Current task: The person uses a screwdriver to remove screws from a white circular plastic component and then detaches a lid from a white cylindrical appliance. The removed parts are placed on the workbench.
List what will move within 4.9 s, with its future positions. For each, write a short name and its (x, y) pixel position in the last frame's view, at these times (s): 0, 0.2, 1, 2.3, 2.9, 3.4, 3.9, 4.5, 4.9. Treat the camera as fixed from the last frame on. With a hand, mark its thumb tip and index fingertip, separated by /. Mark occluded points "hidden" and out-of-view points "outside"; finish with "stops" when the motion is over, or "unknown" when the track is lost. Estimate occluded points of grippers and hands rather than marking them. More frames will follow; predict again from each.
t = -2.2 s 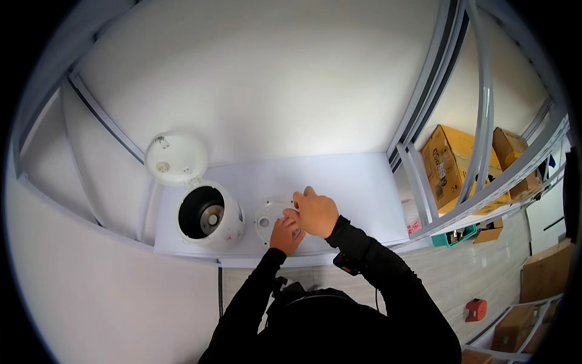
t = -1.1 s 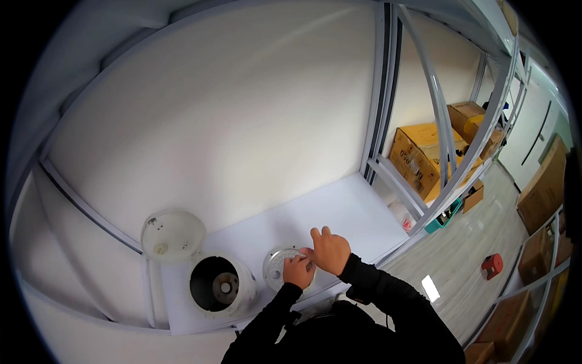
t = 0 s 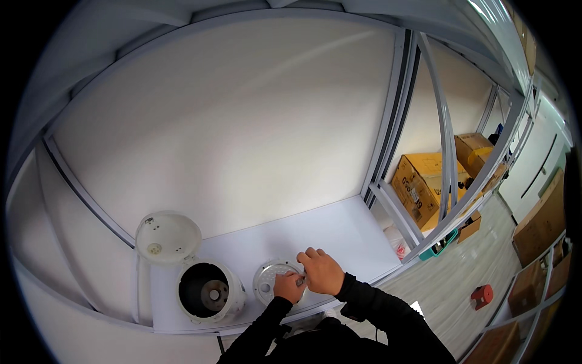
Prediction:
gray-handled screwdriver: (303, 275) (304, 275) (308, 269) (307, 267) (307, 264) (309, 261) (316, 248) stops
right hand: (302, 273)/(305, 260) (309, 271)/(310, 259) (310, 268)/(306, 255) (306, 270)/(306, 258) (308, 266)/(304, 253) (313, 263)/(307, 248) (321, 249)/(318, 233) (323, 251)/(322, 236) (323, 253)/(322, 239)

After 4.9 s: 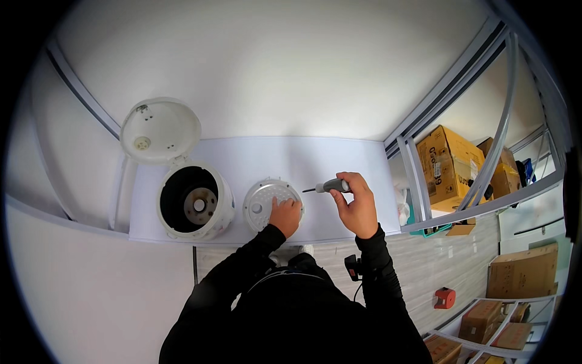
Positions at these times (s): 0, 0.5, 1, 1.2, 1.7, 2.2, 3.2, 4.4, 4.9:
gray-handled screwdriver: (327, 187) (327, 190) (328, 192) (327, 191) (311, 179) (302, 171) (296, 174) stops
left hand: (296, 211)/(297, 207) (294, 207)/(292, 207) (296, 208)/(295, 207) (296, 209)/(295, 207) (286, 202)/(285, 189) stops
right hand: (334, 191)/(339, 175) (333, 194)/(339, 178) (335, 197)/(341, 181) (333, 197)/(339, 182) (313, 185)/(319, 170) (303, 176)/(305, 161) (301, 172)/(298, 161) (290, 169)/(292, 159) (294, 166)/(295, 155)

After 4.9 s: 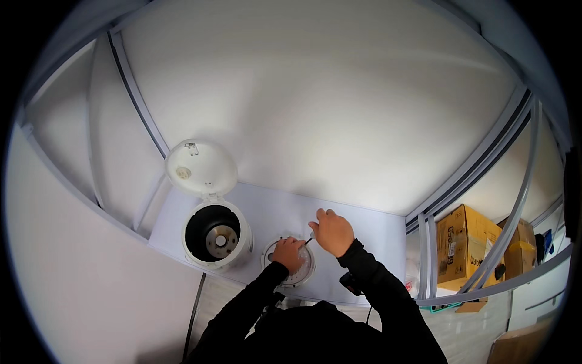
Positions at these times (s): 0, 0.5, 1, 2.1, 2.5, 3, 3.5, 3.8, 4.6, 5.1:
gray-handled screwdriver: (313, 235) (314, 232) (314, 233) (327, 215) (327, 221) (307, 228) (292, 226) (290, 226) stops
left hand: (302, 261)/(303, 243) (303, 259)/(303, 243) (304, 247)/(303, 244) (303, 247)/(302, 245) (303, 249)/(302, 245) (284, 246)/(281, 239) stops
right hand: (314, 229)/(317, 220) (317, 232)/(314, 223) (317, 233)/(316, 222) (330, 213)/(335, 198) (330, 220)/(335, 205) (308, 231)/(312, 218) (291, 229)/(295, 216) (288, 229)/(293, 217) (285, 226)/(285, 218) (291, 229)/(291, 218)

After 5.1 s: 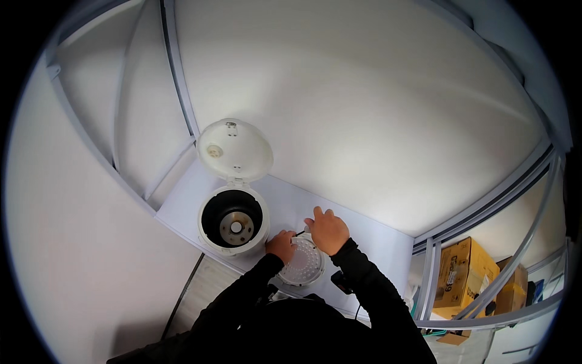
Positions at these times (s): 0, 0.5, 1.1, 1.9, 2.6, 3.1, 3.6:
gray-handled screwdriver: (307, 228) (306, 227) (306, 227) (306, 225) (311, 217) (327, 208) (331, 217)
left hand: (296, 247)/(295, 236) (297, 246)/(296, 237) (296, 247)/(296, 235) (297, 243)/(297, 235) (297, 234)/(296, 232) (296, 239)/(293, 237) (297, 242)/(296, 238)
right hand: (311, 229)/(313, 218) (306, 226)/(307, 217) (312, 225)/(310, 221) (306, 226)/(306, 216) (315, 218)/(313, 203) (334, 205)/(339, 185) (336, 216)/(340, 199)

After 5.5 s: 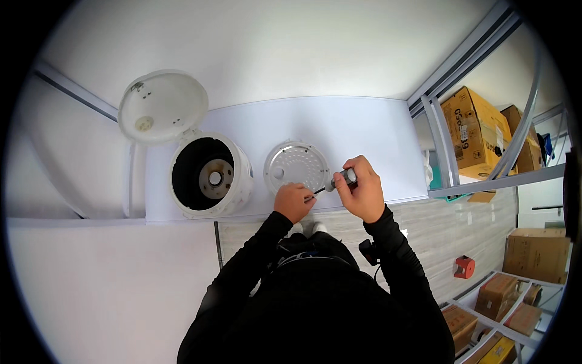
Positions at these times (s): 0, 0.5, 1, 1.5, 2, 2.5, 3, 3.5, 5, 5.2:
gray-handled screwdriver: (337, 182) (330, 192) (326, 191) (318, 188) (318, 196) (318, 192) (319, 193) (318, 191) (315, 185) (316, 186)
right hand: (336, 176)/(345, 169) (326, 193)/(331, 182) (319, 193)/(326, 181) (311, 185)/(321, 174) (316, 195)/(313, 184) (319, 188)/(317, 176) (322, 188)/(319, 179) (316, 189)/(311, 177) (316, 182)/(305, 170) (319, 182)/(304, 169)

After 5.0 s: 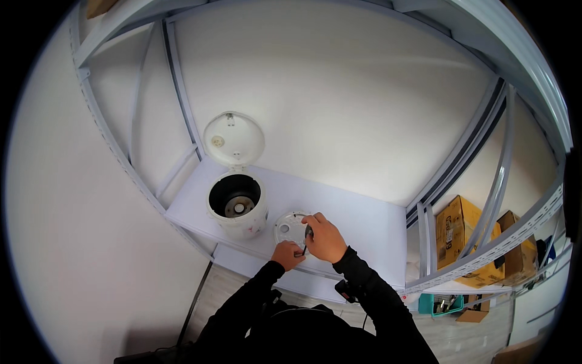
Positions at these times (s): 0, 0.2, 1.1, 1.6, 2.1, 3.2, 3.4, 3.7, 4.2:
gray-handled screwdriver: (308, 236) (309, 236) (333, 219) (334, 221) (332, 223) (292, 236) (289, 236) (284, 234) (283, 232)
left hand: (303, 258)/(299, 255) (303, 258)/(300, 255) (300, 249)/(300, 246) (301, 251)/(301, 249) (298, 250)/(301, 249) (281, 254)/(282, 249) stops
right hand: (310, 234)/(305, 222) (312, 235)/(305, 220) (337, 216)/(344, 203) (336, 223)/(342, 209) (333, 225)/(339, 211) (289, 237)/(297, 227) (287, 238)/(295, 227) (284, 238)/(289, 225) (279, 235)/(288, 223)

